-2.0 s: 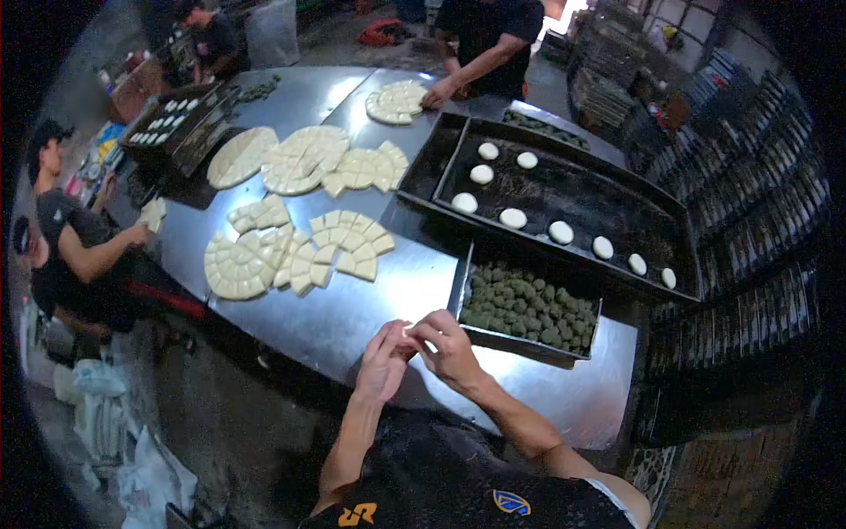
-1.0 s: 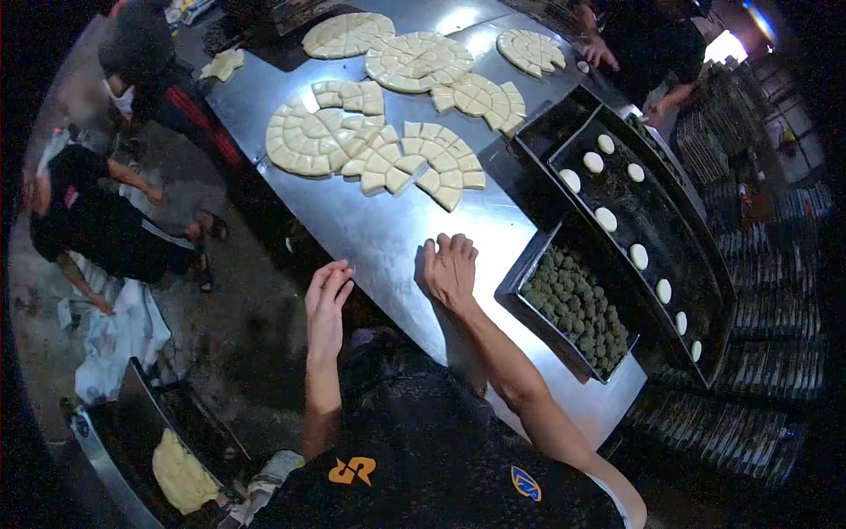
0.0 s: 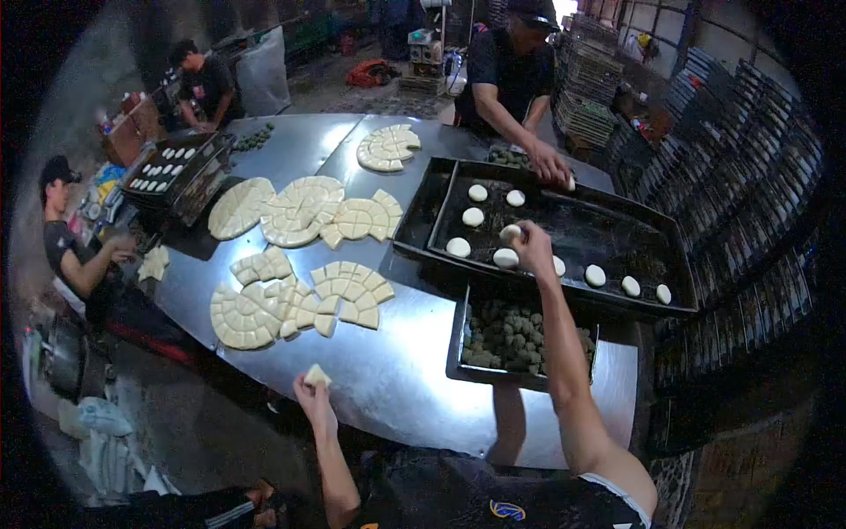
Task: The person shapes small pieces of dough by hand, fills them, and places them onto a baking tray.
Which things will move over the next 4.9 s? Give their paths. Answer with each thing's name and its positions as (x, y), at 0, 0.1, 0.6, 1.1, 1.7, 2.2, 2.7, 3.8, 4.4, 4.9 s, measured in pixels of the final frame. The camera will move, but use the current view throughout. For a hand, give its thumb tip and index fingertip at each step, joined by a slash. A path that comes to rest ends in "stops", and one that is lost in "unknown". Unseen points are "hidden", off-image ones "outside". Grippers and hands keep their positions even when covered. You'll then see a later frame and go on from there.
small pale dough piece: (510, 234) (520, 218) (514, 229) stops
small pale dough piece: (317, 377) (324, 384) (426, 363) (447, 383) (445, 383) (432, 380) (432, 381) (396, 381) (408, 389) (432, 380)
dark green filling ball: hidden hidden hidden hidden (470, 360) (436, 378) (431, 381) hidden hidden hidden
left hand: (319, 381)/(303, 373) (323, 386)/(311, 378) (426, 371)/(419, 358) (452, 385)/(453, 384) (432, 376)/(443, 377) (427, 377)/(438, 371) (425, 388)/(426, 365) (385, 373)/(395, 367) (318, 384)/(318, 371) (327, 331)/(330, 338)
right hand: (513, 236)/(515, 230) (521, 222)/(523, 214) (440, 333)/(426, 356) (462, 341)/(461, 365) (473, 373)/(477, 358) (441, 395)/(435, 365) (442, 381)/(435, 363) (401, 384)/(400, 374) (401, 362)/(407, 343) (384, 364)/(388, 353)

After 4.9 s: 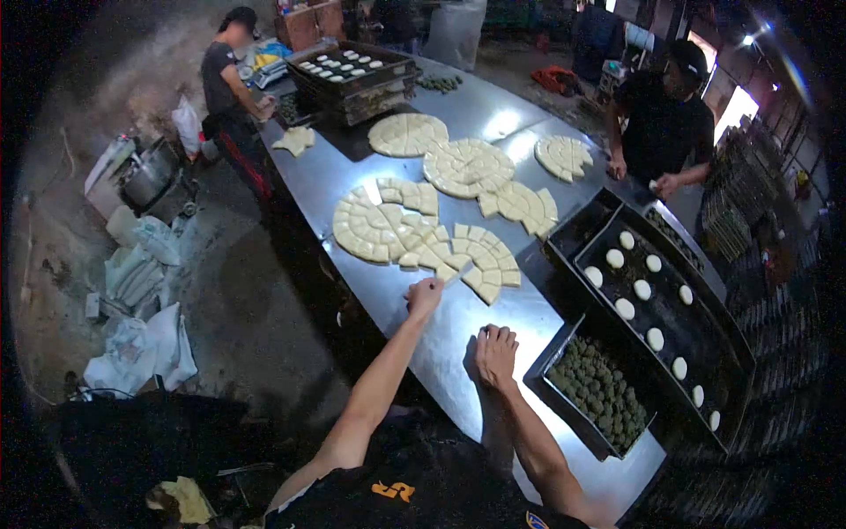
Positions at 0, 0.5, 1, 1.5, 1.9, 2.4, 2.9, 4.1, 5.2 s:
small pale dough piece: (522, 375) (544, 379) (621, 343) (670, 313) stops
small pale dough piece: (444, 274) (462, 312) (439, 342) (526, 371) (527, 357) (518, 395) (504, 360) (448, 368) (498, 374)
dark green filling ball: hidden hidden hidden hidden hidden hidden (564, 359) (467, 392) (497, 371)
left hand: (442, 282)/(438, 290) (460, 316)/(460, 308) (430, 346)/(433, 338) (526, 378)/(527, 368) (523, 365)/(524, 349) (514, 393)/(515, 388) (499, 353)/(501, 355) (439, 362)/(449, 365) (489, 365)/(502, 367)
right hand: (481, 339)/(489, 331) (552, 382)/(550, 373) (676, 299)/(680, 293) (547, 345)/(528, 366) (554, 345)/(536, 361) (545, 353)/(534, 377) (558, 364)/(566, 354) (476, 406)/(471, 388) (503, 391)/(508, 363)

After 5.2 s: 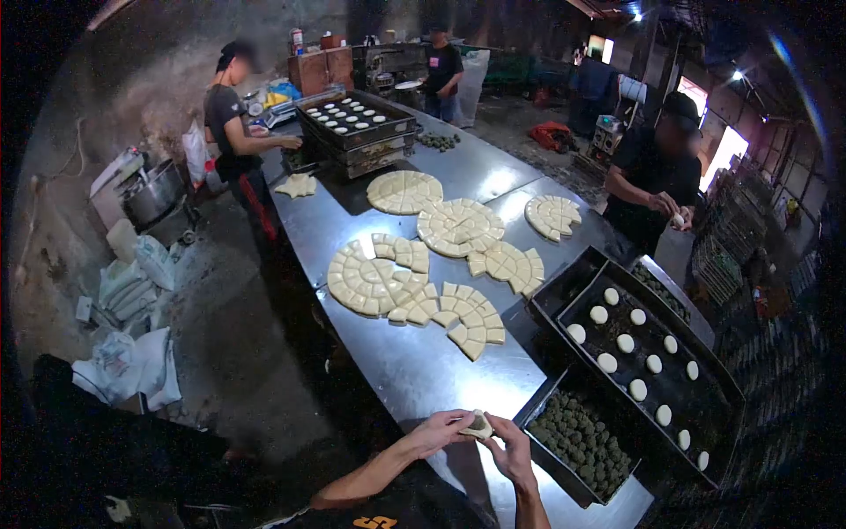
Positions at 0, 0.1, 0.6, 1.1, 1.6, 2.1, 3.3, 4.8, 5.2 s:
small pale dough piece: (477, 425) (477, 428) (474, 428) (463, 414) (458, 412) (457, 412) hidden (680, 388) (680, 388)
small pale dough piece: (444, 317) (444, 317) (444, 317) (444, 317) (444, 317) (444, 317) (444, 317) (516, 415) (505, 429)
left hand: (469, 416)/(482, 419) (474, 421)/(482, 418) (466, 426)/(471, 409) (450, 410)/(466, 409) (452, 406)/(460, 405) (453, 403)/(464, 402) (410, 386)/(413, 382) (517, 421)/(518, 404) (513, 424)/(513, 423)
right hand: (482, 441)/(487, 415) (483, 440)/(489, 419) (484, 429)/(487, 423) (471, 420)/(472, 407) (460, 419)/(465, 411) (466, 415)/(470, 409) (465, 389)/(476, 387) (519, 422)/(522, 412) (566, 436)/(572, 429)

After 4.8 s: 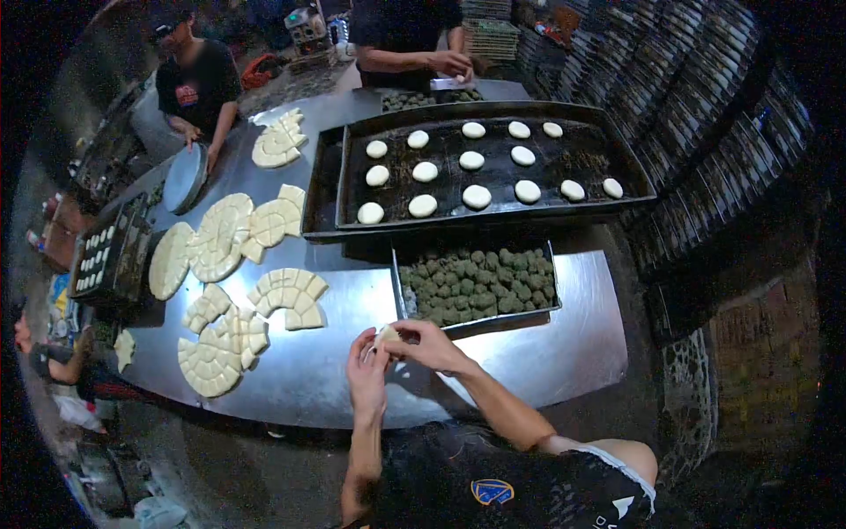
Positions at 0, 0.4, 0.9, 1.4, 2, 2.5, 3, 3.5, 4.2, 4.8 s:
small pale dough piece: (386, 339) (392, 358) (378, 355) (353, 362) (356, 382) (333, 387) (323, 399) (318, 399) (312, 391) (358, 376)
dark green filling ball: hidden hidden (459, 283) (367, 351) (357, 361) (349, 370) hidden hidden hidden hidden
left hand: (386, 348)/(374, 331) (388, 350)/(393, 345) (370, 347)/(383, 342) (357, 354)/(369, 342) (366, 365)/(364, 344) (341, 377)/(351, 358) (329, 383)/(332, 368) (325, 382)/(331, 370) (317, 377)/(334, 361) (312, 393)/(301, 381)
right hand: (387, 347)/(386, 333) (445, 308)/(445, 297) (447, 291)/(452, 280) (389, 369)/(378, 330) (375, 361)/(359, 353) (359, 372)/(348, 360) (339, 389)/(332, 377) (341, 388)/(325, 376) (335, 383)/(326, 372) (376, 365)/(372, 360)

